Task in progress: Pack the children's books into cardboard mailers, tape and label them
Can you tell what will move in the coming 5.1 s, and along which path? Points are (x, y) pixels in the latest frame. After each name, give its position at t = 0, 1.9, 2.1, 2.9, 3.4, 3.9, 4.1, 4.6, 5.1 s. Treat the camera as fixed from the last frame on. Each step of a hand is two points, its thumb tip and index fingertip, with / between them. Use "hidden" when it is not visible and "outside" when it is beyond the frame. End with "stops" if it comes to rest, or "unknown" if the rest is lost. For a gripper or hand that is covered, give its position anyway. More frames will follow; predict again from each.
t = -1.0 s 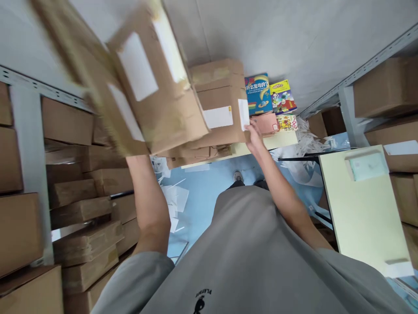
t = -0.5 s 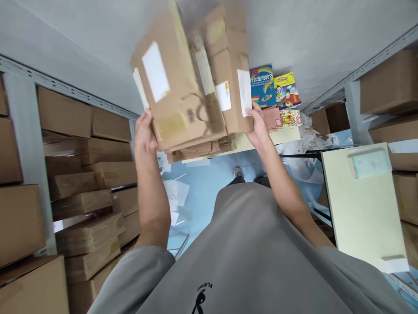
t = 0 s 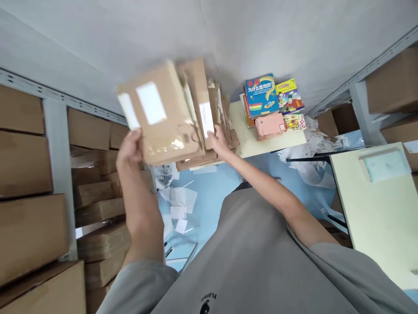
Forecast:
flattened cardboard box with barcode and round print: (159, 115) hidden (186, 120) (186, 125) (180, 128) (174, 132) (165, 134) (178, 132) (184, 127)
flattened cardboard box with handwriting: (188, 103) hidden (212, 118) (213, 117) (206, 118) (188, 123) (190, 124) (194, 129) (213, 121)
stack of flattened cardboard boxes: (216, 131) (216, 131) (216, 131) (216, 131) (216, 131) (202, 119) (191, 119) (206, 120) (216, 120)

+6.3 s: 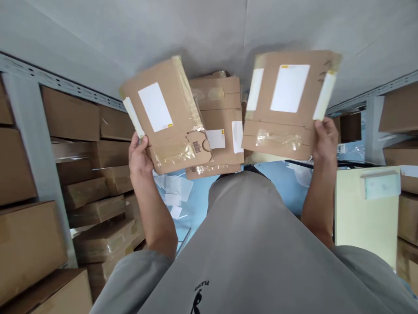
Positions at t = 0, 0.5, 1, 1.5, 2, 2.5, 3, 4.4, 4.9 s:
flattened cardboard box with barcode and round print: (166, 117) (161, 97) (202, 122) (158, 117) (177, 97) (226, 122) (268, 152) hidden hidden
flattened cardboard box with handwriting: (289, 105) (252, 107) (225, 119) (202, 128) (218, 113) hidden hidden hidden hidden
brown cardboard mailer box with white labels: (217, 120) (217, 120) (218, 120) (219, 119) (255, 101) (372, 164) (383, 220) (385, 224) (385, 224)
pale green book with paper slip: (381, 185) (381, 185) (381, 185) (381, 185) (381, 185) (381, 185) (381, 185) (381, 185) (375, 179)
left hand: (149, 137)/(143, 129) (156, 128)/(161, 131) (181, 136)/(174, 126) (145, 145)/(134, 136) (163, 128)/(159, 122) (234, 129)/(228, 110) (331, 195)/(324, 186) (356, 183)/(359, 178) (354, 172)/(352, 167)
right hand: (315, 120)/(313, 124) (283, 124)/(282, 122) (236, 126)/(227, 125) (234, 130)/(241, 134) (277, 117)/(273, 117) (376, 199)/(373, 196) (381, 250)/(368, 243) (360, 213)/(358, 210) (363, 180)/(356, 181)

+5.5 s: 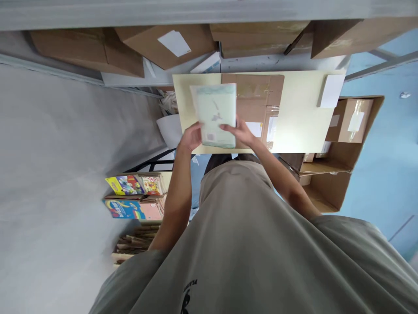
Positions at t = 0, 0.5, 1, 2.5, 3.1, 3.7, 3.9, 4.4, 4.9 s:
brown cardboard mailer box with white labels: (255, 106) (255, 106) (255, 106) (255, 106) (252, 113) (272, 103) (276, 108) (291, 128) (287, 127)
pale green book with paper slip: (216, 115) (259, 127) (257, 127) (192, 115) stops
left hand: (206, 124)/(210, 121) (250, 136)/(244, 137) (247, 135)/(242, 136) (193, 125)/(188, 116) (226, 127)/(226, 119) (241, 121)/(237, 123) (273, 138)/(270, 135) (281, 147)/(288, 145) (251, 126)/(243, 115)
right hand: (219, 125)/(218, 118) (258, 135)/(265, 132) (256, 133)/(264, 130) (233, 121)/(234, 117) (274, 126)/(275, 124) (300, 114)/(298, 112) (326, 103)/(321, 92) (323, 122)/(307, 111) (326, 121)/(311, 105)

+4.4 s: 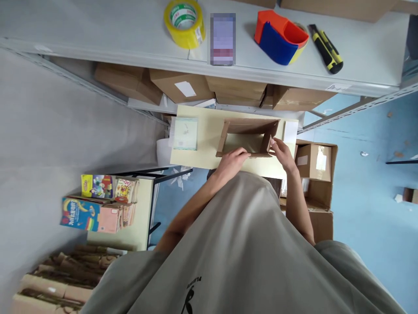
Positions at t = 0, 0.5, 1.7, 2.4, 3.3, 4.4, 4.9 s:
brown cardboard mailer box with white labels: (247, 140) (243, 138) (241, 141) (242, 143) (242, 141) (241, 142) (239, 144)
left hand: (244, 158)/(251, 158) (220, 137)/(218, 132) (221, 152)/(218, 139) (221, 143)/(221, 140) (220, 137)/(224, 134) (222, 136)/(225, 136) (224, 137)/(215, 133)
right hand: (272, 139)/(267, 137) (272, 139)/(267, 132) (265, 152)/(262, 145) (263, 145)/(261, 141) (267, 134)/(253, 137) (261, 132)/(253, 136) (257, 132)/(261, 132)

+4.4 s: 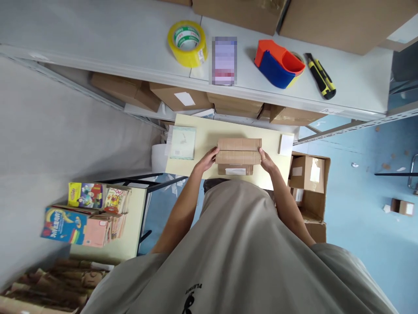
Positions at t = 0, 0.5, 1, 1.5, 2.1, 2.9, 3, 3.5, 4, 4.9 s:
brown cardboard mailer box with white labels: (238, 154) (236, 156) (235, 158) (235, 158) (235, 158) (235, 158) (235, 158) (235, 158) (235, 158) (228, 154)
orange and blue tape dispenser: (279, 64) (279, 64) (270, 66) (263, 87) (243, 149) (243, 161) (244, 161) (237, 166) (242, 155) (221, 141)
left hand: (220, 148)/(223, 148) (222, 150)/(213, 145) (254, 97)/(256, 77) (238, 128)/(240, 117) (239, 164)/(236, 162) (229, 168)/(230, 157) (229, 169)/(230, 158) (223, 159)/(224, 159) (212, 148)/(212, 156) (219, 147)/(217, 151)
right hand: (259, 146)/(251, 149) (255, 147)/(258, 145) (265, 74)/(276, 60) (255, 102)/(261, 99) (239, 161)/(243, 152) (245, 171)/(248, 158) (246, 171)/(249, 158) (238, 175)/(245, 166) (232, 159)/(256, 160) (211, 142)/(233, 142)

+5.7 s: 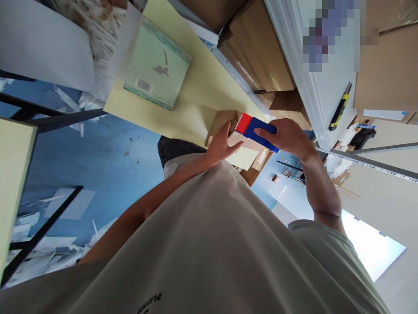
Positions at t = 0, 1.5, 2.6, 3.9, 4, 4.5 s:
brown cardboard mailer box with white labels: (229, 135) (238, 142) (230, 142) (235, 143) (236, 143) (243, 147)
orange and blue tape dispenser: (257, 132) (256, 144) (248, 150) (257, 148) (255, 147) (260, 149)
left hand: (241, 143)/(233, 121) (228, 141)/(233, 130) (212, 122)/(215, 121) (214, 123)/(214, 125) (217, 125)/(215, 131) (224, 129)/(217, 137)
right hand: (250, 128)/(267, 139) (252, 144)/(260, 142) (244, 149)/(246, 147) (261, 146)/(250, 151) (258, 146)/(249, 150) (263, 149)/(255, 153)

